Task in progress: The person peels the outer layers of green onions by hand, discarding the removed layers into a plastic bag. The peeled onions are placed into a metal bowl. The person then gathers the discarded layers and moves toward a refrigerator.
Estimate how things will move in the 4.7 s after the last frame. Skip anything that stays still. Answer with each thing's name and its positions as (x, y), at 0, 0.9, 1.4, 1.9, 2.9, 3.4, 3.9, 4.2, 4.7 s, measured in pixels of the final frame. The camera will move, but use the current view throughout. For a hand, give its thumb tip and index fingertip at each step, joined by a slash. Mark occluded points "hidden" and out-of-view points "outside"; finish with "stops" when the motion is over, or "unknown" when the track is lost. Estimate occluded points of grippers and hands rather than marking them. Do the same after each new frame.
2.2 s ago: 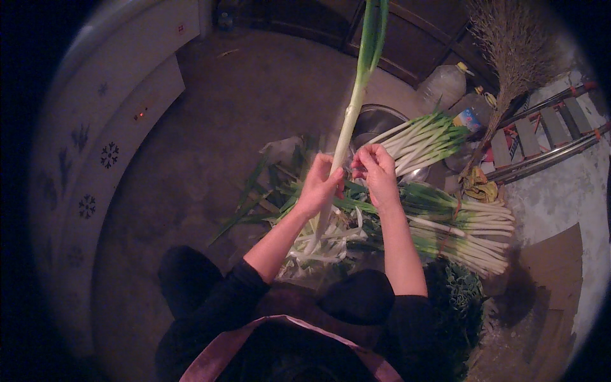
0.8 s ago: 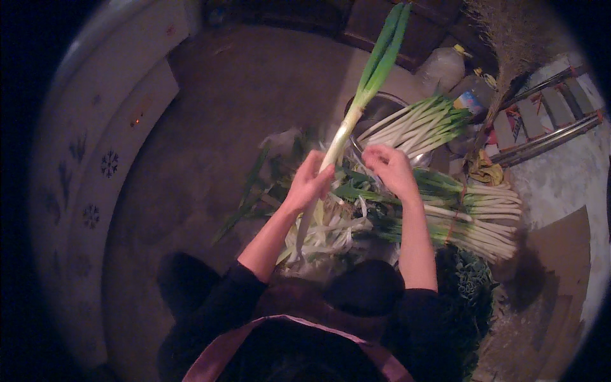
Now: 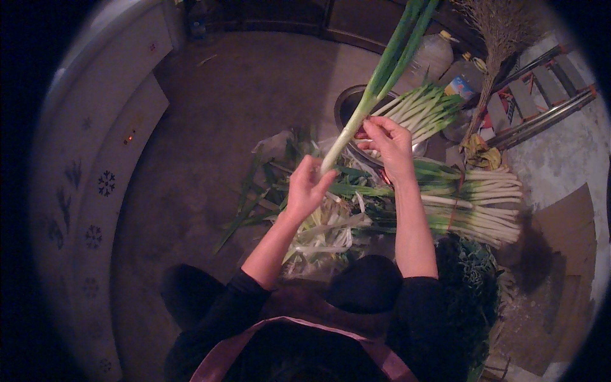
long green onion: (341, 145) (347, 147) (350, 151) (349, 164) (343, 154) (351, 156) (336, 159) (339, 149) (340, 158)
left hand: (334, 175)/(322, 169) (332, 174)/(335, 175) (340, 178)/(338, 174) (327, 176)/(341, 192) (335, 172)/(331, 173) (341, 174)/(340, 175) (322, 165)/(333, 177) (321, 165)/(327, 176) (323, 170)/(328, 183)
right hand: (368, 123)/(364, 124) (403, 130)/(405, 131) (367, 138)/(369, 134) (395, 135)/(399, 130) (361, 141)/(357, 137) (364, 140)/(357, 141) (384, 145)/(378, 148) (388, 135)/(393, 121) (389, 128)/(386, 113)

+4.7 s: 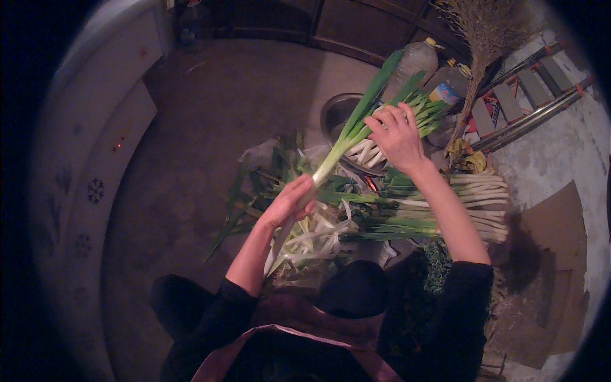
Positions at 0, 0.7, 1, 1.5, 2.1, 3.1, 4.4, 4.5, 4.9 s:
long green onion: (327, 166) (299, 173) (291, 181) (294, 174) (340, 136) (390, 141) stops
thick green onion: (401, 202) (401, 202) (401, 202) (401, 202) (401, 202) (402, 186) (283, 57) (272, 55) (238, 69)
left hand: (310, 178)/(315, 190) (298, 177)/(291, 184) (292, 183)/(284, 188) (296, 180)/(289, 181) (299, 98)/(308, 103) (245, 210)/(238, 204) (313, 161)/(322, 169) (305, 158)/(317, 168) (290, 164)/(284, 156)
right hand: (374, 136)/(371, 121) (389, 133)/(386, 143) (365, 139)/(369, 121) (374, 133)/(378, 133) (329, 169)/(327, 173) (404, 200)/(407, 198) (353, 57)/(349, 65) (353, 67)/(346, 72) (327, 90)/(320, 100)

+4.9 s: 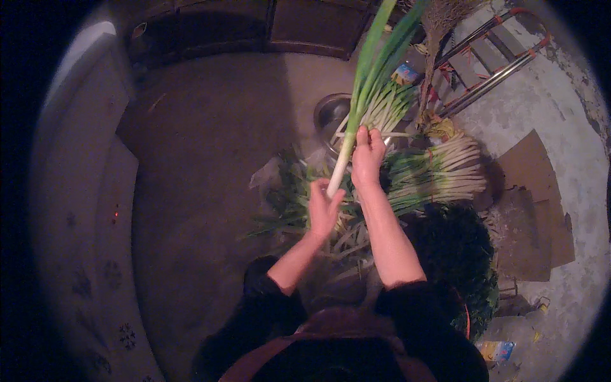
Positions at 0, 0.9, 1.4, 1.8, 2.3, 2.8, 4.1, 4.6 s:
thick green onion: (347, 148) (350, 164) (355, 168) (356, 177) (358, 173) (367, 190) (312, 188) (287, 183)
left hand: (338, 188)/(328, 183) (340, 189)/(350, 190) (341, 190)/(340, 184) (337, 192)/(350, 213) (340, 191)/(345, 198) (341, 200)/(348, 218) (298, 166)/(314, 168) (262, 163)/(273, 163)
right hand: (362, 127)/(357, 136) (369, 152)/(368, 153) (386, 139)/(380, 142) (388, 155)/(382, 161) (382, 148)/(378, 147) (394, 159)/(391, 165) (326, 215)/(324, 211) (342, 228)/(340, 233)

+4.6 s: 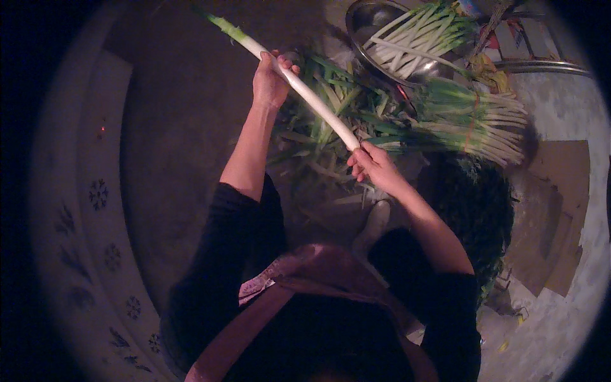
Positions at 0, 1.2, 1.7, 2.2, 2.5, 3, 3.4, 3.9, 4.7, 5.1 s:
thick green onion: (291, 78) (282, 100) (287, 91) (291, 95) (295, 89) (334, 86) (320, 74) (426, 57) (400, 60) (419, 67)
left hand: (262, 53)/(277, 53) (251, 71)/(262, 71) (262, 58)/(274, 58) (269, 56)/(278, 57) (275, 57)/(289, 54) (334, 81)/(339, 72) (331, 78)/(322, 68) (300, 103)/(295, 93) (341, 72)/(326, 58) (388, 33)/(377, 28)
right hand: (354, 150)/(350, 155) (324, 161)/(326, 159) (340, 143)/(341, 133) (320, 149)/(318, 148) (320, 141)/(318, 133) (354, 109)/(341, 134) (350, 159)/(352, 141) (417, 56)/(416, 59) (396, 54)/(404, 56) (414, 54)/(420, 65)

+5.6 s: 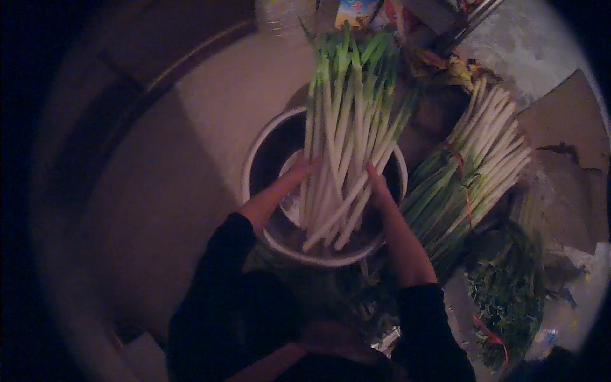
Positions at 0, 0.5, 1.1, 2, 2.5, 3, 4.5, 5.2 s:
bunch of peeled green onions: (346, 143) (343, 130) (334, 118) (330, 144) (336, 148) (347, 142) stops
leafy green onion: hidden hidden hidden hidden hidden hidden (437, 231) outside
left hand: (321, 160)/(310, 148) (331, 146)/(330, 133) (324, 137)/(312, 112) (304, 168)/(293, 148) (306, 177)/(295, 150) (381, 231)/(384, 210) (316, 375)/(311, 369) (363, 369)/(345, 357)
right hand: (367, 163)/(364, 163) (366, 153)/(360, 153) (345, 142)/(344, 126) (437, 267)/(435, 265) (424, 255)/(432, 252) (429, 232)/(434, 232) (441, 238)/(436, 229) outside

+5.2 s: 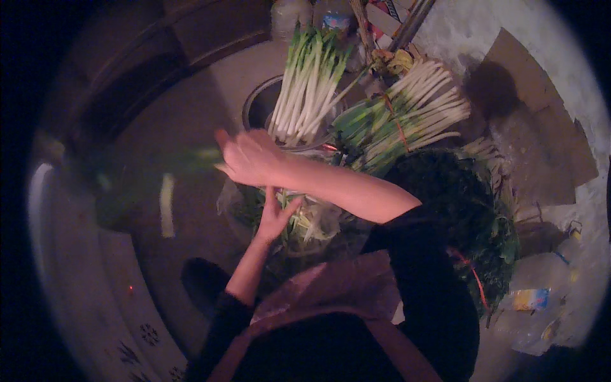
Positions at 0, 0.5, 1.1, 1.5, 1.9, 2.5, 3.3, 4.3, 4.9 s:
leafy green onion: (229, 160) (241, 130) (266, 143) (251, 145) (237, 150) (209, 153) (259, 164) (260, 163) (270, 169)
left hand: (294, 199)/(281, 178) (268, 170)/(263, 165) (255, 186)/(257, 179) (249, 169)/(265, 169) (240, 165)/(248, 165) (202, 181)/(228, 174) (249, 190)/(274, 186) (251, 183)/(270, 193) (262, 187)/(277, 187)
right hand: (226, 163)/(234, 139) (234, 107)/(234, 108) (277, 115)/(271, 115) (287, 105)/(283, 105) (298, 133)/(295, 129) (268, 151)/(269, 140) (307, 101)/(305, 101) (317, 80)/(310, 83) (269, 123)/(268, 128)

